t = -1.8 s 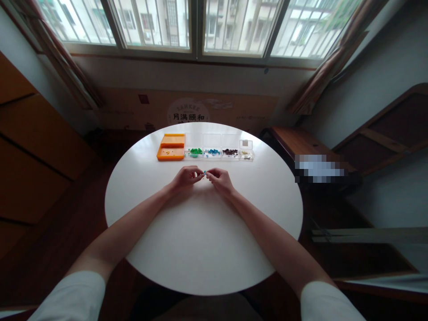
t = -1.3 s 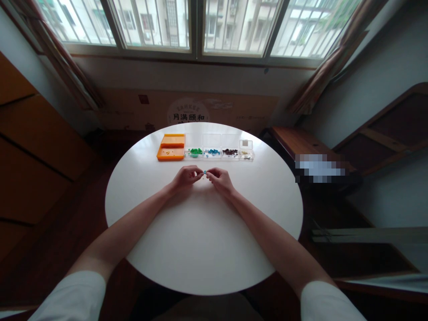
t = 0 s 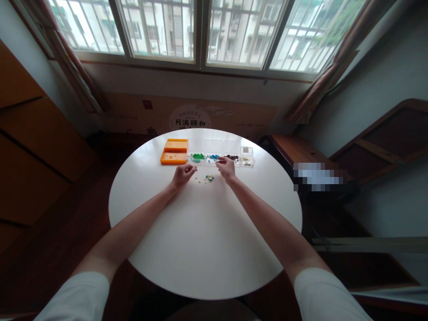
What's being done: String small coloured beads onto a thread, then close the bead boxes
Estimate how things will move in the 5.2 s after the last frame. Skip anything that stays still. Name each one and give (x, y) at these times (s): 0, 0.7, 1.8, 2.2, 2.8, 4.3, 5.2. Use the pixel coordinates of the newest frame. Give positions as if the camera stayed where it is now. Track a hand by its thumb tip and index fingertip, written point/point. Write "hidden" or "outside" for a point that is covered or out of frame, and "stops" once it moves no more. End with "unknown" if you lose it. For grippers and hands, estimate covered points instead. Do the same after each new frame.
thin beading thread: (197, 169) (198, 170) (204, 175) stops
small pale bead: hidden (199, 181) (205, 174) stops
left hand: (196, 167)/(196, 172) (197, 168)/(198, 172) (203, 178)/(205, 176) stops
right hand: (216, 163)/(216, 159) (201, 183)/(198, 183) (205, 175)/(207, 174) (206, 175)/(205, 176) stops

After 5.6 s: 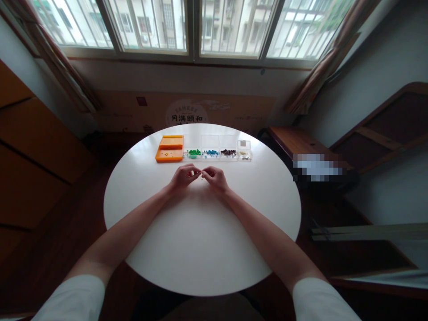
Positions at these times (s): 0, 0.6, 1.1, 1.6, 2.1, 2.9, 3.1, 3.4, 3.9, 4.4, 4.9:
small pale bead: (202, 172) (202, 172) (202, 172) (202, 173) (202, 172) (202, 172) (202, 172) (202, 172) (202, 170) (230, 155) (247, 152)
right hand: (202, 172)/(201, 174) (202, 173)/(201, 174) (202, 173)/(201, 174) (202, 173)/(201, 175) (202, 172)/(201, 175) (202, 173)/(201, 175) (202, 173)/(201, 175) (202, 173)/(201, 175) (203, 171)/(202, 172) (230, 154)/(229, 155) (248, 151)/(248, 152)

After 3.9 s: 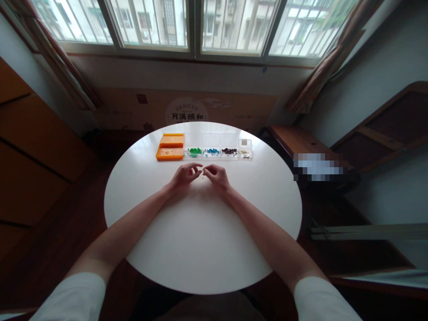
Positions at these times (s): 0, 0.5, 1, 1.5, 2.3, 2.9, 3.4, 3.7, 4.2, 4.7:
small pale bead: (203, 169) (231, 154) (249, 151) hidden hidden hidden hidden hidden hidden hidden
left hand: (201, 172)/(202, 167) (200, 172)/(201, 171) (199, 172)/(201, 172) (199, 172)/(201, 172) (199, 171)/(200, 171) (201, 176)/(202, 175) stops
right hand: (204, 170)/(203, 171) (231, 153)/(230, 154) (250, 149)/(249, 151) (237, 150)/(236, 148) (213, 174)/(211, 174) (203, 176)/(203, 174) stops

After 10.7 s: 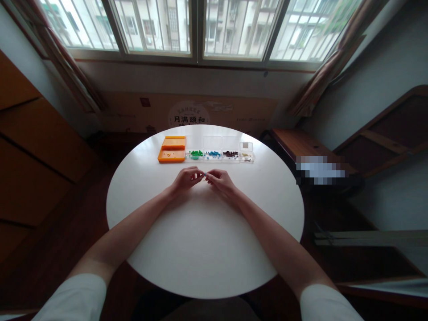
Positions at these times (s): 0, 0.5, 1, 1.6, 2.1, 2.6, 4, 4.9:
small blue bead: (205, 174) (209, 171) (216, 152) hidden hidden hidden hidden hidden
right hand: (206, 175)/(205, 177) (209, 172)/(210, 173) (215, 153)/(215, 151) (213, 175)/(209, 175) (213, 178)/(208, 177) (211, 179)/(207, 178) (205, 177)/(206, 174) (205, 177)/(205, 177)

